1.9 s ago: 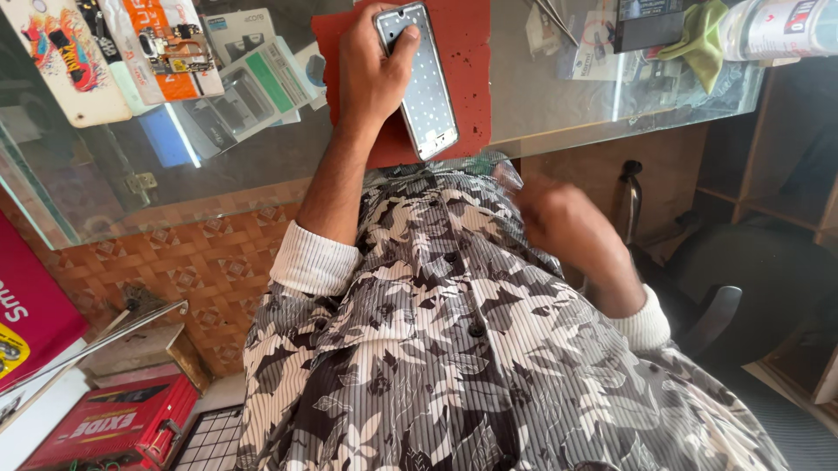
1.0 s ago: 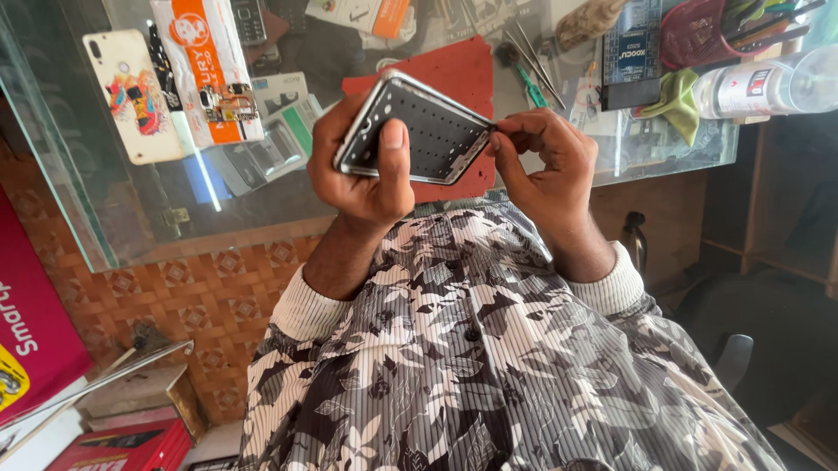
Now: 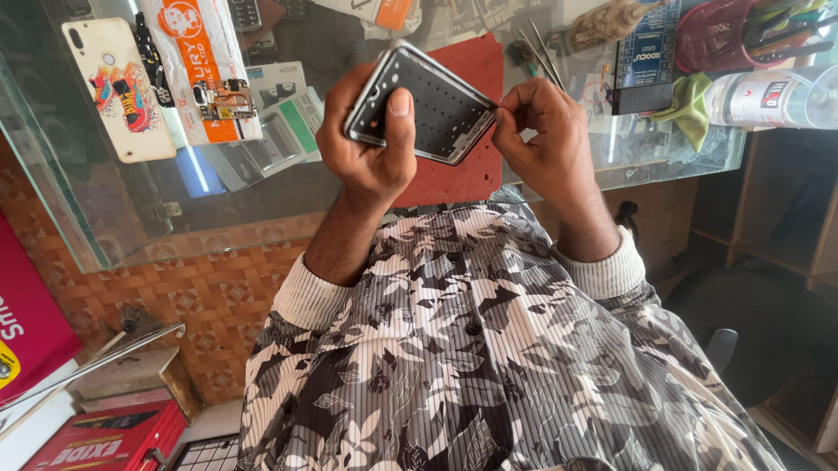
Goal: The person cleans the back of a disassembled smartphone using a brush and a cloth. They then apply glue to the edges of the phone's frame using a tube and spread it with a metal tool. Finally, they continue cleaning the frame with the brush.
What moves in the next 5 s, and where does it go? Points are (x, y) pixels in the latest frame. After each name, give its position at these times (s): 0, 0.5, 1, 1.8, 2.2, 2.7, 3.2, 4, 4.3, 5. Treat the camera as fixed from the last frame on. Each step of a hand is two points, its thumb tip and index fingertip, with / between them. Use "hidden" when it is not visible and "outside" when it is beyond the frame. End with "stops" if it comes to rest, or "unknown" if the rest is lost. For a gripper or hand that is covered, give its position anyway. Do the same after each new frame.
smartphone frame: (424, 105) (433, 88) (422, 83) (428, 105) (434, 126) (426, 144) (424, 134) (416, 130) (432, 136) (434, 131)
green toothbrush: (526, 63) (526, 63) (526, 63) (526, 63) (526, 63) (526, 63) (526, 63) (504, 91) (462, 90) (484, 177)
thin black bezel strip: hidden hidden hidden hidden (481, 214) (469, 227) hidden hidden hidden hidden
left hand: (398, 99)/(381, 70) (440, 137)/(380, 4) (441, 121)/(361, 21) (435, 141)/(381, 27) (438, 175)/(399, 40) (418, 194)/(408, 42) (412, 167)/(414, 29) (421, 97)/(403, 68) (424, 97)/(409, 88) (426, 89)/(413, 85)
right hand: (501, 110)/(511, 109) (516, 114)/(508, 124) (476, 161)/(482, 151) (483, 168)/(497, 166) (488, 190)/(504, 166) (528, 161)/(540, 147) (556, 126)/(564, 128) (522, 108)/(514, 75) (478, 120)/(462, 79) (505, 213)/(482, 183)

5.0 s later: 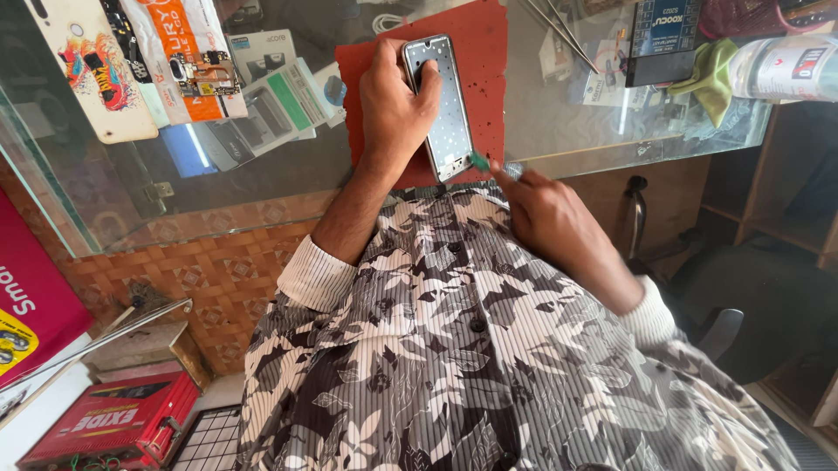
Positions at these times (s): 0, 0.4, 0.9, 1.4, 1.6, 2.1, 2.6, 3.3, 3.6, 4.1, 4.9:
smartphone frame: (440, 109) (424, 76) (430, 92) (430, 90) (428, 91) (429, 89) (432, 89) (428, 91) (425, 88) (417, 71) (419, 84)
green toothbrush: (499, 169) (463, 171) (480, 98) (462, 73) (475, 112) (463, 36) (469, 43) (465, 89) (513, 134) (488, 127) (482, 59)
left hand: (431, 62)/(418, 58) (405, 38)/(388, 31) (416, 47)/(401, 37) (417, 46)/(400, 35) (417, 45)/(402, 36) (416, 44)/(401, 31) (418, 44)/(403, 32) (418, 44)/(403, 29) (412, 46)/(399, 35) (397, 45)/(385, 35) (402, 91)/(389, 77)
right hand: (516, 198)/(492, 166) (487, 203)/(464, 171) (499, 137)/(482, 85) (483, 109)/(466, 60) (505, 152)/(483, 100) (484, 77)/(464, 22) (494, 82)/(473, 25) (494, 128)/(470, 79) (536, 177)/(521, 130) (502, 172)/(492, 121) (503, 102)/(488, 52)

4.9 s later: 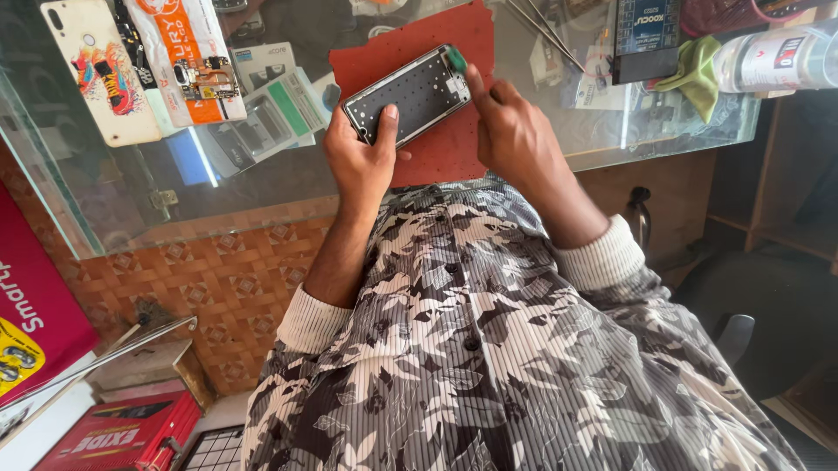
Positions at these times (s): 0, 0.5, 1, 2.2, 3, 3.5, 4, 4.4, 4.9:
smartphone frame: (406, 99) (406, 98) (435, 80) (404, 111) (398, 93) (419, 111) (437, 86) (460, 96) (418, 108)
green toothbrush: (466, 73) (489, 89) (467, 114) (446, 143) (454, 180) (549, 108) stops
left hand: (390, 106)/(377, 93) (389, 107)/(375, 92) (428, 135)/(405, 115) (400, 85)/(384, 77) (391, 78)/(373, 60) (426, 87)/(396, 54) (452, 112)/(424, 31) (486, 125)/(454, 51) (430, 142)/(422, 118)
right hand: (490, 114)/(472, 67) (502, 109)/(496, 56) (450, 95)/(453, 84) (484, 176)/(457, 132) (489, 214)/(476, 210) (576, 85)/(594, 57) unknown

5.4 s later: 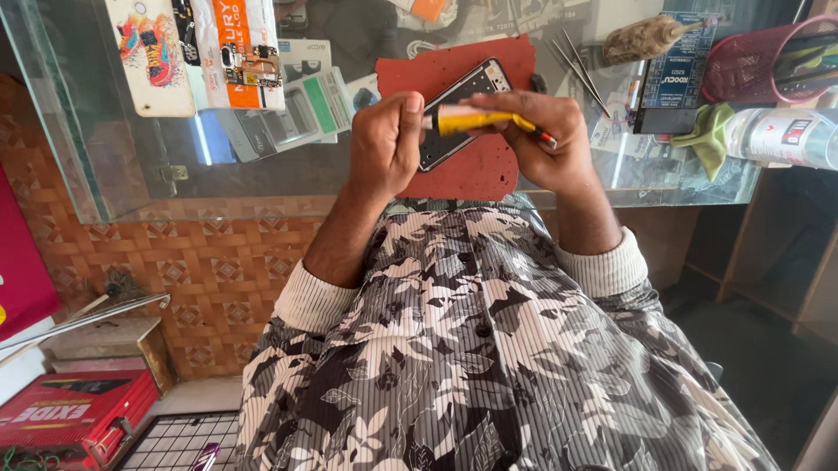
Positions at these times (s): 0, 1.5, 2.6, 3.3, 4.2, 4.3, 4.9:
smartphone frame: (453, 113) (446, 112) (432, 97) (450, 101) (451, 102) (450, 102) (452, 95)
yellow glue tube: (487, 122) (549, 74) (487, 84) (489, 82) (491, 77) (493, 77) (516, 61)
small white glue cap: (426, 122) (379, 56) stops
left hand: (419, 97)/(419, 118) (435, 174)/(386, 93) (450, 101)/(413, 60) (467, 106)/(428, 42) (427, 86)/(428, 56) (423, 88)/(426, 59) (445, 85)/(439, 65)
right hand: (497, 114)/(481, 95) (559, 83)/(558, 48) (477, 113)/(484, 108) (487, 114)/(486, 104) (477, 114)/(487, 100) (475, 113)/(486, 99) (499, 87)/(508, 82)

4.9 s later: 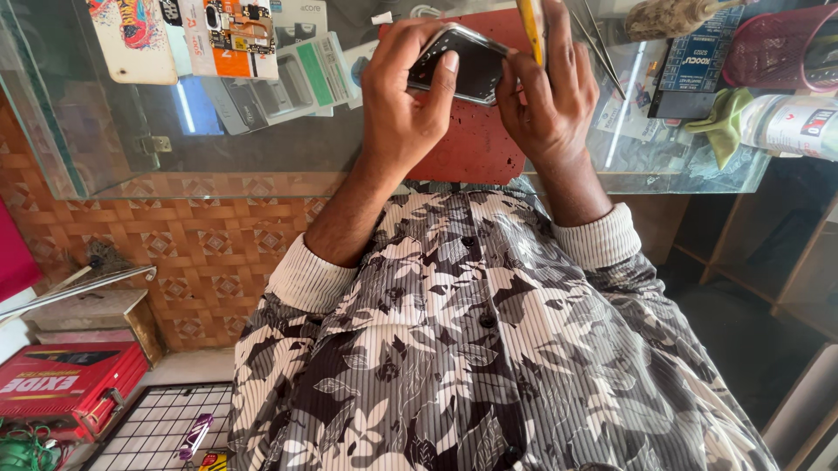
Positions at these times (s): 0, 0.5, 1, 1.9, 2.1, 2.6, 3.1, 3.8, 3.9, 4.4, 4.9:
smartphone frame: (461, 64) (457, 64) (459, 65) (441, 74) (445, 81) (487, 84) (476, 95) (486, 101) stops
yellow glue tube: (532, 29) (521, 33) (532, 47) (546, 34) (530, 36) (560, 26) stops
thin black bezel strip: hidden hidden (497, 116) (448, 152) (450, 160) hidden hidden hidden hidden hidden hidden
left hand: (454, 53)/(448, 30) (472, 57)/(433, 17) (474, 58)/(449, 17) (457, 51)/(421, 15) (461, 59)/(422, 14) (512, 102)/(483, 31) (483, 64)/(476, 31) (481, 69)/(496, 41) (481, 69)/(497, 42) (486, 64)/(499, 41) (484, 62)/(498, 32)
right hand: (511, 57)/(521, 52) (505, 64)/(512, 63) (500, 90)/(518, 79) (514, 76)/(516, 57) (506, 79)/(506, 58) (515, 62)/(522, 46) (521, 51)/(528, 47) (512, 67)/(535, 56) (509, 70)/(534, 56) (506, 66)/(524, 55) (507, 62)/(523, 54)

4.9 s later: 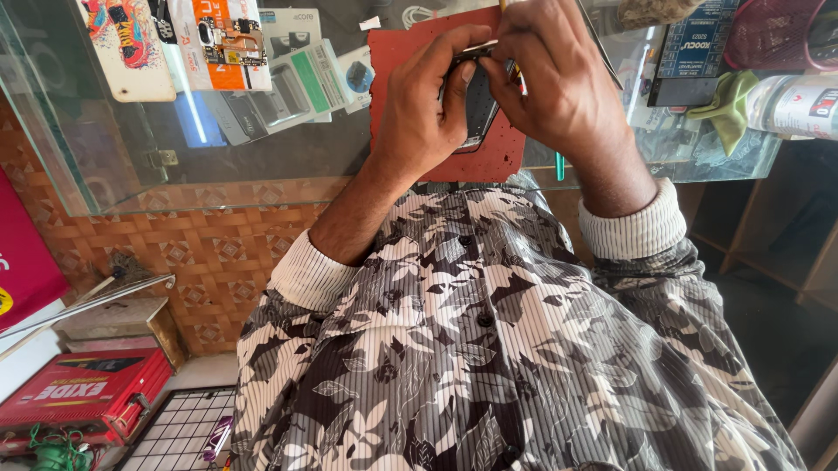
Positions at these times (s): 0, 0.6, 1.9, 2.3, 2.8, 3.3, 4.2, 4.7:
smartphone frame: (477, 99) (473, 100) (449, 83) (440, 99) (445, 100) (445, 100) (444, 99) (444, 108)
yellow glue tube: (513, 59) (513, 59) (513, 59) (513, 59) (513, 59) (525, 27) (611, 58) hidden
thin black bezel strip: hidden hidden hidden (492, 48) (449, 39) (428, 9) hidden hidden
left hand: (472, 61)/(483, 30) (474, 61)/(474, 14) (426, 63)/(411, 9) (428, 72)/(409, 28) (426, 30)/(431, 21) outside (461, 98)/(411, 21) (455, 89)/(413, 24)
right hand: (494, 59)/(508, 51) (498, 56)/(499, 50) (628, 17)/(643, 27) (504, 45)/(505, 47) (473, 59)/(471, 53) (502, 45)/(535, 11) (610, 80)/(622, 69) (586, 40)/(604, 8)

